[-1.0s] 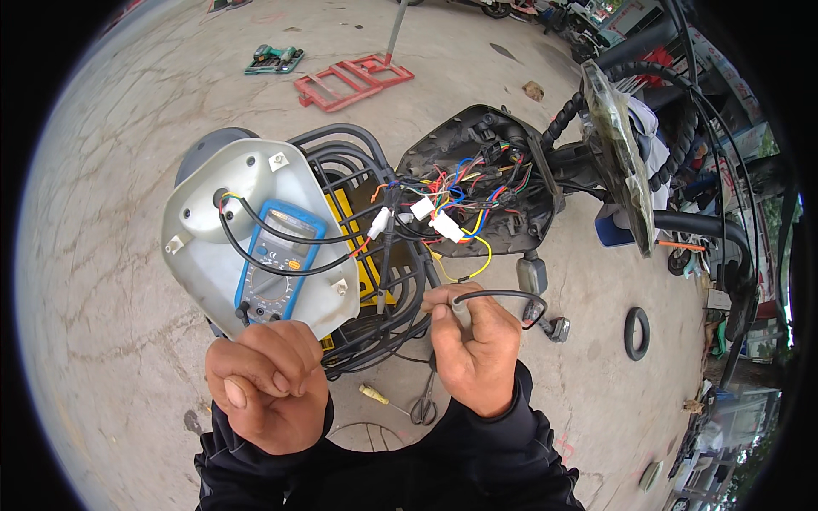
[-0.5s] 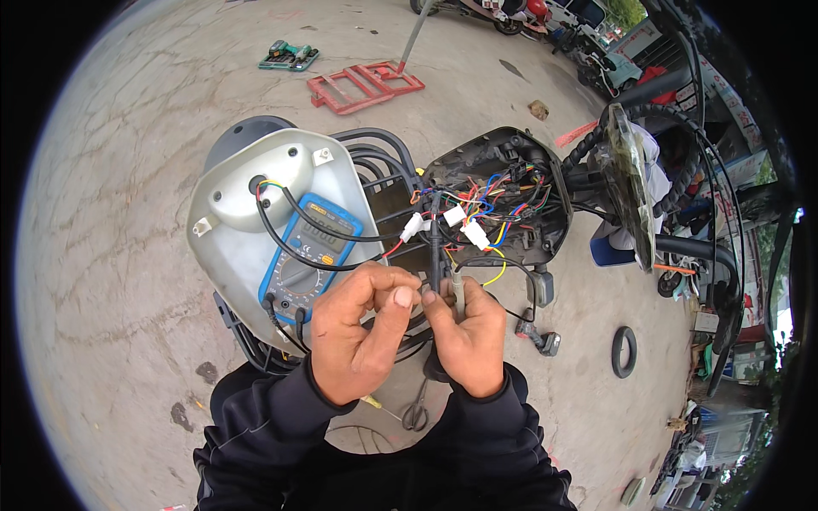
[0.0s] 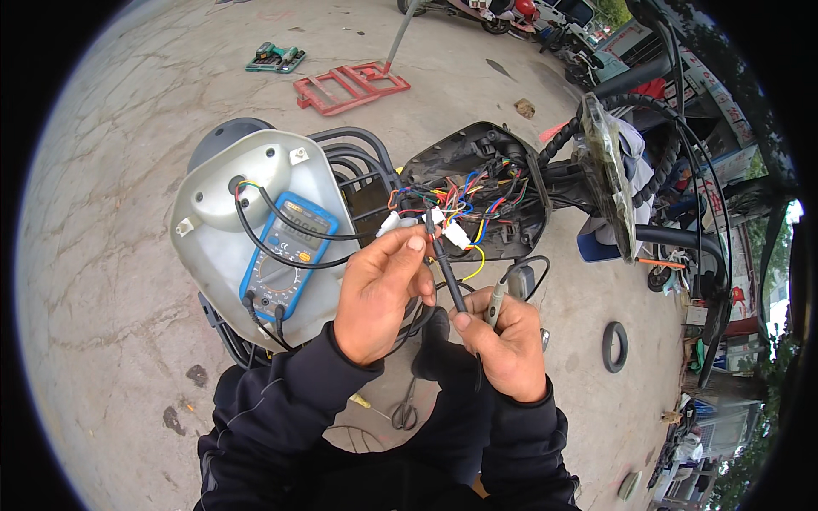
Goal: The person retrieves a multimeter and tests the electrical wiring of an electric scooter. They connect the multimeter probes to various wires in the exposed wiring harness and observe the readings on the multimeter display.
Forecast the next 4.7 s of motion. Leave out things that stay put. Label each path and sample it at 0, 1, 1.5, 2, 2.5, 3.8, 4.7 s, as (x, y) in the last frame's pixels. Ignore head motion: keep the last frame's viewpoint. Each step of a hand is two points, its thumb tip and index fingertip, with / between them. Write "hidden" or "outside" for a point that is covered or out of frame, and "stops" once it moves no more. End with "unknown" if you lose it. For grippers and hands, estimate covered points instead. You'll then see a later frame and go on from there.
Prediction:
grey multimeter probe: (493, 308) (503, 253) (497, 250) (500, 252) (521, 292) (471, 321) (388, 210)
dark grey multimeter probe: (449, 275) (429, 304) (430, 306) (432, 305) hidden hidden hidden
left hand: (417, 241)/(437, 230) (428, 273)/(438, 245) (430, 273)/(440, 246) (433, 271)/(443, 246) (424, 324)/(399, 265) (236, 311)/(239, 295) (253, 408)/(251, 407)
right hand: (457, 318)/(458, 319) (521, 241)/(489, 243) (517, 241)/(488, 241) (522, 242)/(495, 242) (520, 274)/(504, 265) (483, 304)/(450, 299) (352, 144)/(378, 148)

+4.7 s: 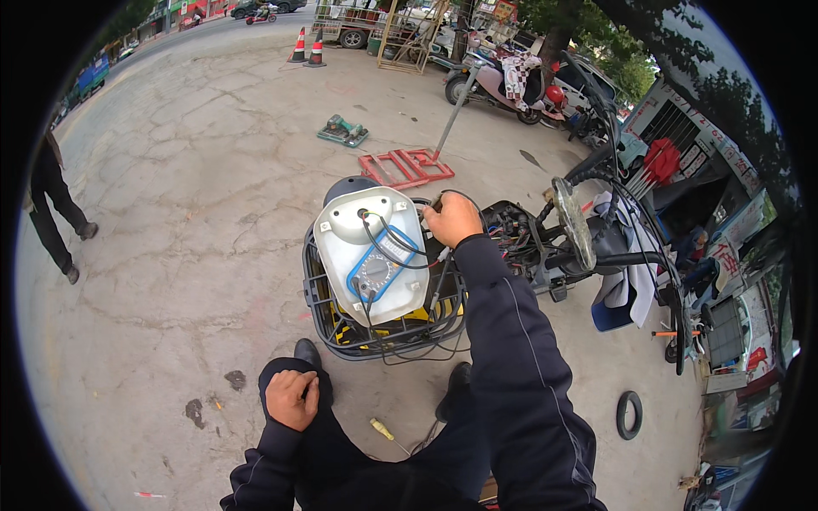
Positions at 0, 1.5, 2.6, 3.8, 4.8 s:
left hand: (314, 381)/(314, 378) (378, 280)/(371, 270) (380, 273)/(368, 273) (328, 319)/(318, 330) (291, 419)/(276, 430)
right hand: (425, 208)/(439, 214) (449, 218)/(447, 224) (517, 348)/(507, 353) (503, 362)/(497, 364) (481, 397)/(485, 386)

